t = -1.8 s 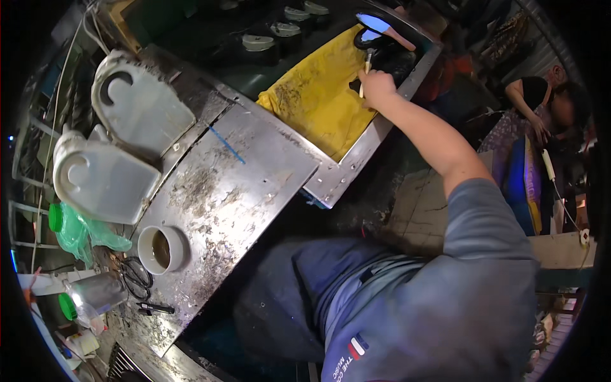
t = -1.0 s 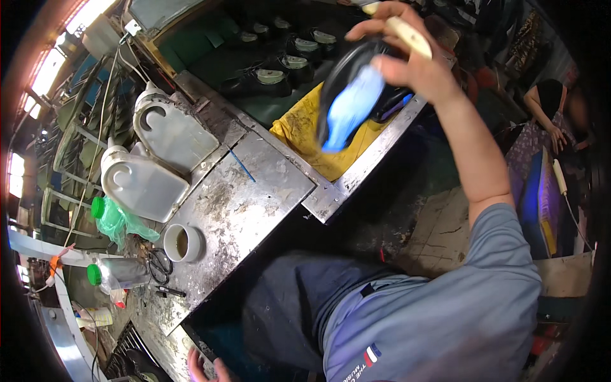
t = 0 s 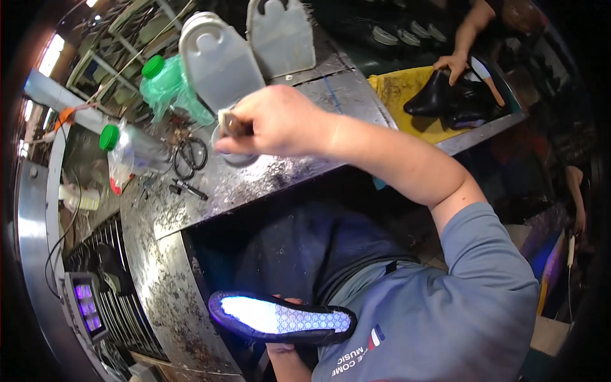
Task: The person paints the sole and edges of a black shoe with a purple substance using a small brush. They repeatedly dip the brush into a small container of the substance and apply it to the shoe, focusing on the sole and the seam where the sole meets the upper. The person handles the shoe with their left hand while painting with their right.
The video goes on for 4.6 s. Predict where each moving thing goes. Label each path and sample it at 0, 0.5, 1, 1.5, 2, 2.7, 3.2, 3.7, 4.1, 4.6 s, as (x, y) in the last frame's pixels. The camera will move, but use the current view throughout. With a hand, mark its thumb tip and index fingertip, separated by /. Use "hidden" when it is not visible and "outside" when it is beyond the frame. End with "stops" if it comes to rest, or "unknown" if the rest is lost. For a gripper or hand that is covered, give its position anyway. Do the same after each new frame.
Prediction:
small paintbrush with cream wooden handle: (230, 125) (224, 116) (222, 127) (273, 205) (266, 261) (242, 285) (254, 288) (273, 281) (294, 291) (296, 294)
black shoe with white patterned underside: (282, 318) (277, 322) (260, 315) (254, 318) (255, 326) (251, 340) (251, 340) (246, 334) (243, 329) (242, 328)
left hand: (280, 339)/(275, 294) (297, 346)/(268, 301) (269, 313)/(234, 310) (246, 337)/(245, 329) (259, 346)/(261, 336) (264, 359)/(259, 350) (263, 358)/(259, 348) (249, 347)/(245, 340) (233, 337)/(228, 332) (242, 333)/(213, 320)
right hand: (223, 150)/(234, 136) (223, 128)/(222, 122) (232, 138)/(230, 132) (269, 227)/(254, 215) (255, 280)/(247, 273) (232, 304)/(222, 300) (248, 312)/(241, 308) (268, 311)/(260, 310) (282, 315)/(271, 314) (267, 317)/(253, 314)

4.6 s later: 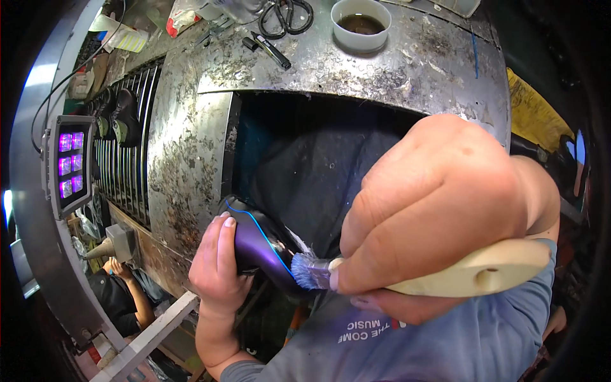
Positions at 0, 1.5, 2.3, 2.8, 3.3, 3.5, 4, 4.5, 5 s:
small paintbrush with cream wooden handle: (430, 277) (353, 234) (393, 5) outside (390, 16) (356, 100) (340, 224) (369, 261) (396, 286)
black shoe with white patterned underside: (265, 248) (281, 240) (290, 243) (284, 244) (281, 245) (282, 243) (283, 242) (277, 241) (278, 240)
left hand: (253, 244)/(227, 217) (290, 270)/(281, 228) (266, 248)/(279, 228) (253, 243)/(273, 222) (256, 243)/(273, 223) (260, 243)/(277, 222) (263, 243)/(278, 220) (260, 238)/(272, 223) (240, 231)/(264, 213)
right hand: (353, 284)/(343, 277) (319, 239)/(304, 227) (362, 15)/(358, 3) outside (365, 20)/(363, 7) (335, 122)/(328, 99) (309, 229)/(293, 220) (336, 255)/(328, 249) (367, 263)/(371, 247)

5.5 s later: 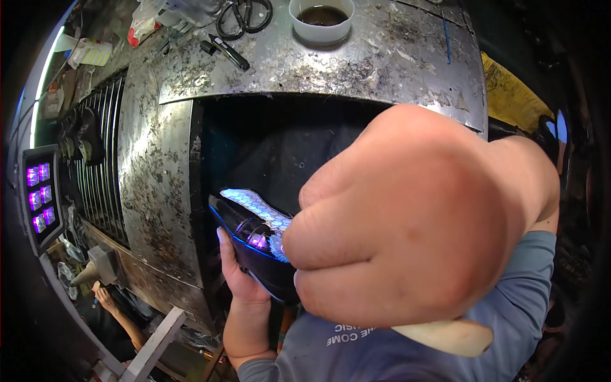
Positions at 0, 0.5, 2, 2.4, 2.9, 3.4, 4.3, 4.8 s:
small paintbrush with cream wooden handle: (420, 331) (388, 79) (299, 264) (291, 278) (303, 262) (309, 249) (314, 126) (343, 130)
black shoe with white patterned underside: (256, 244) (261, 240) (243, 285) (237, 285) (230, 282) (233, 279) (188, 255) (88, 179)
left hand: (216, 233)/(246, 207) (261, 230)/(295, 211) (269, 233)/(281, 228) (270, 240)/(278, 244) (280, 249)/(284, 259) (285, 250)/(286, 261) (166, 266)/(188, 225) (84, 180)/(82, 179)
right hand: (338, 278)/(350, 262) (313, 97)/(293, 68) (248, 266)/(254, 252) (266, 294)/(274, 249) (277, 274)/(278, 262) (288, 269)/(280, 255) (318, 146)/(294, 123) (334, 152)/(321, 128)

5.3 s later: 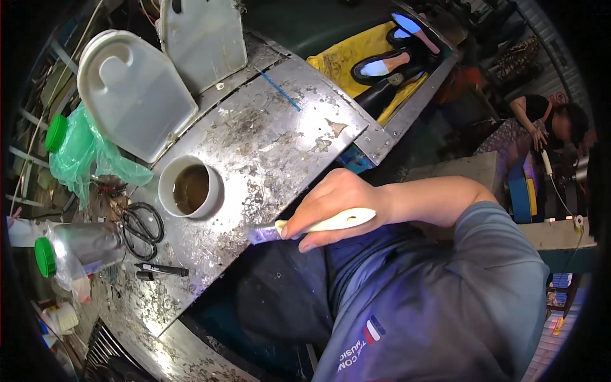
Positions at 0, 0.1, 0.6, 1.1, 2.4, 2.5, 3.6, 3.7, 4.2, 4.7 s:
small paintbrush with cream wooden handle: (313, 225) (318, 206) (377, 51) (340, 57) (299, 327) (290, 322) (176, 162) (188, 166) (305, 324) (318, 362)
black shoe with tan and white underside: (384, 68) (384, 68) (384, 68) (374, 64) (329, 329) (329, 331) (335, 378) (347, 374) (344, 381) outside
left hand: outside outside outside outside (368, 318)/(313, 308) (368, 322)/(315, 312) (316, 359)/(286, 364) (310, 371)/outside outside outside
right hand: (308, 249)/(289, 235) (313, 236)/(295, 219) (369, 69)/(365, 54) (349, 88)/(338, 58) (357, 345)/(281, 329) (345, 347)/(267, 326) (167, 184)/(159, 167) (187, 178)/(182, 169) (315, 345)/(295, 346) outside/(312, 378)

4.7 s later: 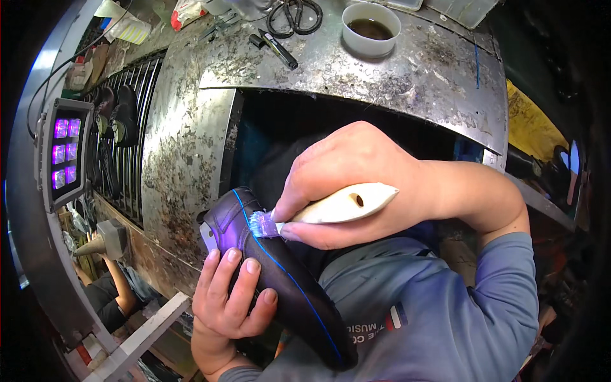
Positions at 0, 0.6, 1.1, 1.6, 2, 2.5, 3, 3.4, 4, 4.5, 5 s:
small paintbrush with cream wooden handle: (325, 210) (360, 217) (396, 246) (424, 268) (433, 276) (409, 264) (373, 236) (362, 240) (387, 14) (389, 23) (359, 200)
black shoe with tan and white underside: (280, 277) (276, 272) (274, 261) (271, 254) (269, 247) (268, 234) (279, 232) (287, 238) (286, 243) stops
left hand: (268, 292)/(272, 286) (258, 280)/(263, 274) (247, 258)/(249, 252) (255, 252)/(233, 225) (272, 253)/(236, 219) (303, 276)/(262, 227) (301, 276)/(277, 233) (279, 258)/(281, 228) (255, 257)/(271, 226) (238, 245)/(261, 219) (262, 250)/(276, 220)
right hand: (294, 234)/(296, 218) (333, 251)/(324, 246) (355, 273)/(350, 267) (369, 278)/(367, 276) (368, 270)/(361, 266) (346, 246)/(338, 243) (335, 236)/(322, 223) (332, 242)/(319, 232) (376, 19)/(375, 11) (377, 27)/(376, 18) (323, 218)/(313, 204)

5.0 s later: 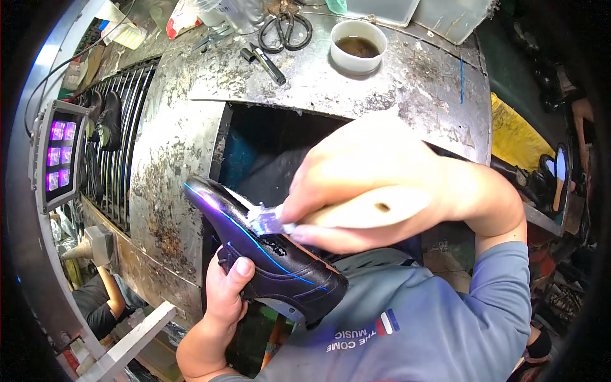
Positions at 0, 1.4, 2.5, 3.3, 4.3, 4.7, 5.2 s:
small paintbrush with cream wooden handle: (339, 213) (407, 307) (373, 30) (366, 96) (347, 273) (345, 266) (349, 263)
black shoe with tan and white underside: (267, 253) (257, 249) (267, 237) (265, 242) (235, 275) (232, 271) (239, 271)
left hand: (248, 260)/(261, 232) (214, 241)/(247, 214) (284, 235)/(313, 221) (282, 235)/(313, 220) (297, 239)/(318, 238) (300, 246)/(317, 254) (300, 251)/(314, 263)
right hand: (305, 230)/(296, 216) (359, 281)/(347, 265) (362, 35)/(361, 28) (330, 110)/(326, 86) (310, 301)/(334, 245) (315, 282)/(324, 259) (315, 271)/(317, 258)

